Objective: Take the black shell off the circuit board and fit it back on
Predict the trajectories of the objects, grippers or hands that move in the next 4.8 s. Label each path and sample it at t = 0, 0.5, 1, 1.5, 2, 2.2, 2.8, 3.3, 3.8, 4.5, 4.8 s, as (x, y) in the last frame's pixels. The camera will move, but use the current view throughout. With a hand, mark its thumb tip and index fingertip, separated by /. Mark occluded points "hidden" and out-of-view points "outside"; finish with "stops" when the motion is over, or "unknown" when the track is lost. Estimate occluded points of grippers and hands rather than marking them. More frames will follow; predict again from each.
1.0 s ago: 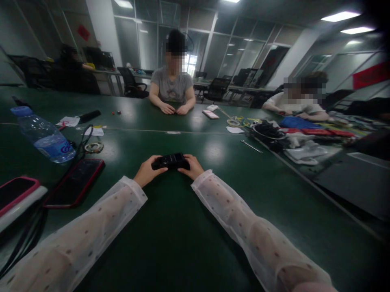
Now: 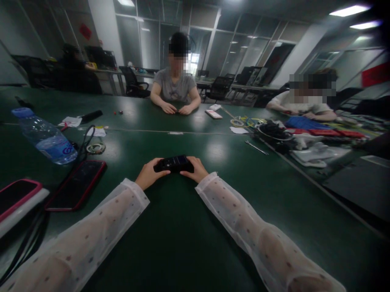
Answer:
black plastic shell: (173, 165) (173, 165) (170, 158) (153, 155) (154, 155) (154, 155) (154, 150) (171, 161) (173, 164) stops
left hand: (169, 172)/(166, 160) (168, 172)/(166, 161) (167, 167)/(163, 154) (152, 160)/(146, 152) (152, 162)/(147, 153) (153, 162)/(146, 153) (152, 158)/(146, 149) (167, 169)/(164, 157) (167, 172)/(164, 160) stops

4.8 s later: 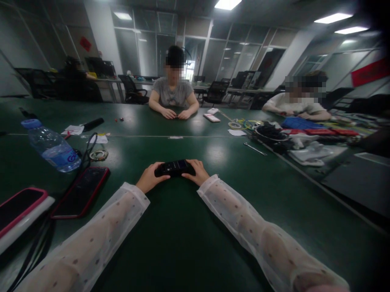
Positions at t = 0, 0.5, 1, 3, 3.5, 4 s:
black plastic shell: (174, 169) (171, 167) (151, 150) (152, 158) (157, 153) (170, 162)
left hand: (169, 176)/(166, 165) (168, 174)/(165, 163) (151, 159)/(142, 150) (151, 164)/(143, 156) (155, 162)/(147, 152) (167, 170)/(163, 160)

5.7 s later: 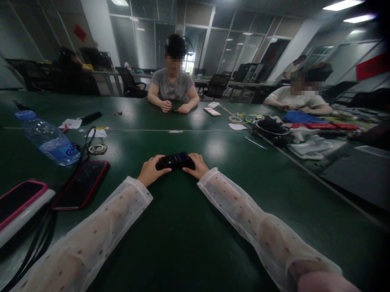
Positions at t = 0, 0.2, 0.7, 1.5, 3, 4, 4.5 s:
black plastic shell: (174, 161) (174, 161) (173, 159) (155, 152) (156, 154) (156, 154) (167, 152)
left hand: (170, 169)/(167, 158) (170, 169)/(166, 158) (169, 167)/(166, 156) (154, 158)/(146, 150) (155, 160)/(147, 153) (156, 159)/(147, 152) (163, 161)/(157, 151)

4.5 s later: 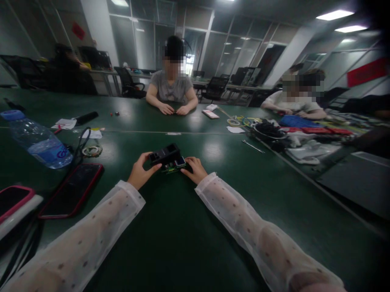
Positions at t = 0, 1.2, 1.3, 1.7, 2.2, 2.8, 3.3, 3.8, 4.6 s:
black plastic shell: (165, 156) (170, 162) (171, 165) (171, 165) (171, 166) (171, 165) (170, 166) (169, 163) (150, 152)
left hand: (160, 165)/(155, 154) (167, 171)/(163, 159) (167, 173)/(164, 161) (168, 173)/(164, 162) (168, 173)/(164, 162) (167, 174)/(165, 162) (167, 174)/(164, 162) (166, 172)/(163, 160) (150, 160)/(142, 152)

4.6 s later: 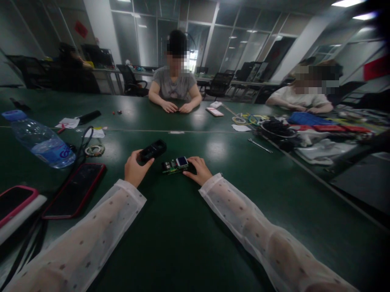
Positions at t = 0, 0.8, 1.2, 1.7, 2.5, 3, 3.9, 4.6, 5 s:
black plastic shell: (152, 152) (153, 155) (153, 155) (154, 155) (170, 160) (171, 163) stops
left hand: (152, 160)/(144, 152) (154, 162)/(145, 156) (154, 162)/(145, 155) (154, 162)/(145, 155) (166, 168)/(161, 155) (168, 172)/(165, 159) stops

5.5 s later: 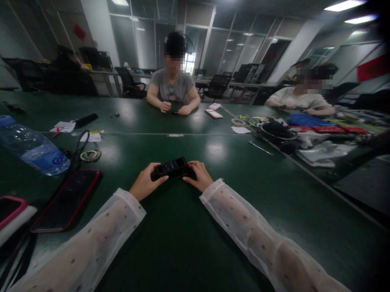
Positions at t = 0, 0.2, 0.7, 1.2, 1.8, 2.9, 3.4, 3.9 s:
black plastic shell: (171, 169) (170, 165) (154, 154) (147, 163) (147, 163) (150, 158) (168, 163) (171, 168)
left hand: (167, 177)/(164, 166) (165, 174)/(162, 163) (152, 163)/(144, 154) (146, 170)/(138, 162) (147, 171)/(139, 162) (148, 167)/(140, 158) (165, 174)/(159, 162) (168, 178)/(162, 165)

